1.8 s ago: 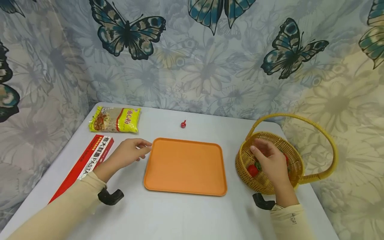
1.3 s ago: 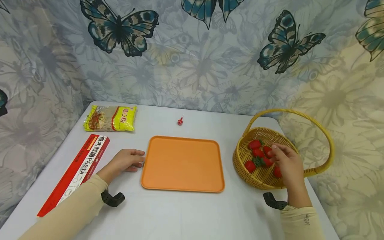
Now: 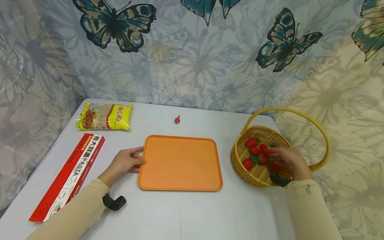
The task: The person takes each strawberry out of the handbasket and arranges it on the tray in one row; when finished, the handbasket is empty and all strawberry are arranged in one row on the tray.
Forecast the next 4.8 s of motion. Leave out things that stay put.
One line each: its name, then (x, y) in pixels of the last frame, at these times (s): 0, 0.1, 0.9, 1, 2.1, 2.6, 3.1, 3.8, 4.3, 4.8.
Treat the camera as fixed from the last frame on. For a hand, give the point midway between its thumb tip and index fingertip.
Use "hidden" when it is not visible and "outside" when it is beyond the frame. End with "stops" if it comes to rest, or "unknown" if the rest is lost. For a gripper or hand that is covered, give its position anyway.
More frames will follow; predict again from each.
red strawberry: (264, 159) (264, 159) (257, 159) (256, 159) (172, 150) (154, 153) (149, 153) stops
right hand: (275, 150) (273, 153) (265, 160) (264, 161) (178, 148) (160, 151) (157, 152) (225, 140) (262, 141) (256, 144)

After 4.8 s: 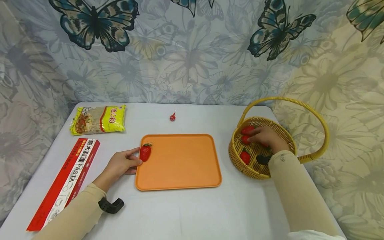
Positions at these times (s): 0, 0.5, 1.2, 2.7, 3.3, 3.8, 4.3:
red strawberry: (246, 140) (246, 142) (223, 142) (156, 152) stops
right hand: (253, 137) (252, 140) (229, 139) (166, 148) (207, 131) (255, 123) (256, 130)

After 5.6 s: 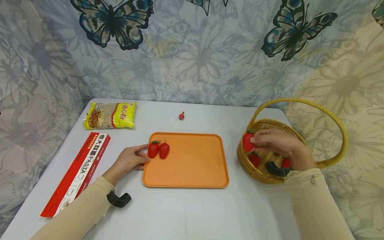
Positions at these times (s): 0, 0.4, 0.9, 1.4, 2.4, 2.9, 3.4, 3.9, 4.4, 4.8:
red strawberry: (248, 141) (200, 147) (178, 150) (173, 150) stops
red strawberry: (254, 160) (254, 160) (254, 160) (254, 160) (254, 160) (254, 160) (254, 160) (256, 161) (255, 145) (226, 145)
right hand: (256, 142) (209, 146) (185, 149) (180, 149) (266, 143) (269, 160) (260, 161) (257, 161) (260, 142) (232, 140)

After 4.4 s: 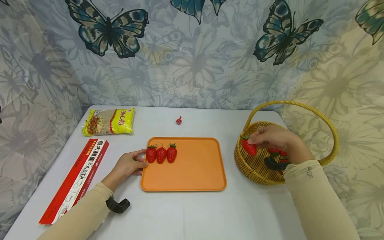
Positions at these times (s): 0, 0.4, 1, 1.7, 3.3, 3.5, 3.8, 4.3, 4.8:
red strawberry: (249, 146) (221, 147) (184, 154) stops
red strawberry: (272, 147) (272, 147) (272, 147) (272, 147) (272, 147) (272, 147) (271, 148) (264, 146) (261, 144)
right hand: (254, 143) (227, 142) (191, 151) (188, 151) (280, 141) unknown

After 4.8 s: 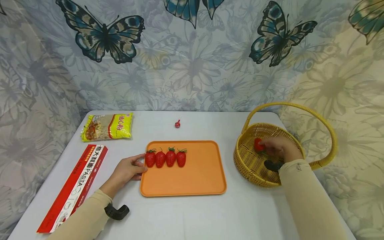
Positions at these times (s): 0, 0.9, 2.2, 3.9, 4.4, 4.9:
red strawberry: (259, 145) (242, 143) (195, 158) (191, 159) stops
right hand: (264, 144) (249, 139) (201, 155) (265, 134) unknown

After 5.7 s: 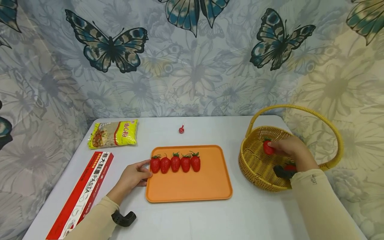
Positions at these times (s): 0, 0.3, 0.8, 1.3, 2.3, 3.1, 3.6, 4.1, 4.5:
red strawberry: (268, 149) (263, 147) (226, 156) (209, 162) (205, 162) stops
red strawberry: (291, 169) (291, 169) (291, 169) (291, 169) (291, 169) (291, 169) (280, 165) (270, 162) (262, 160)

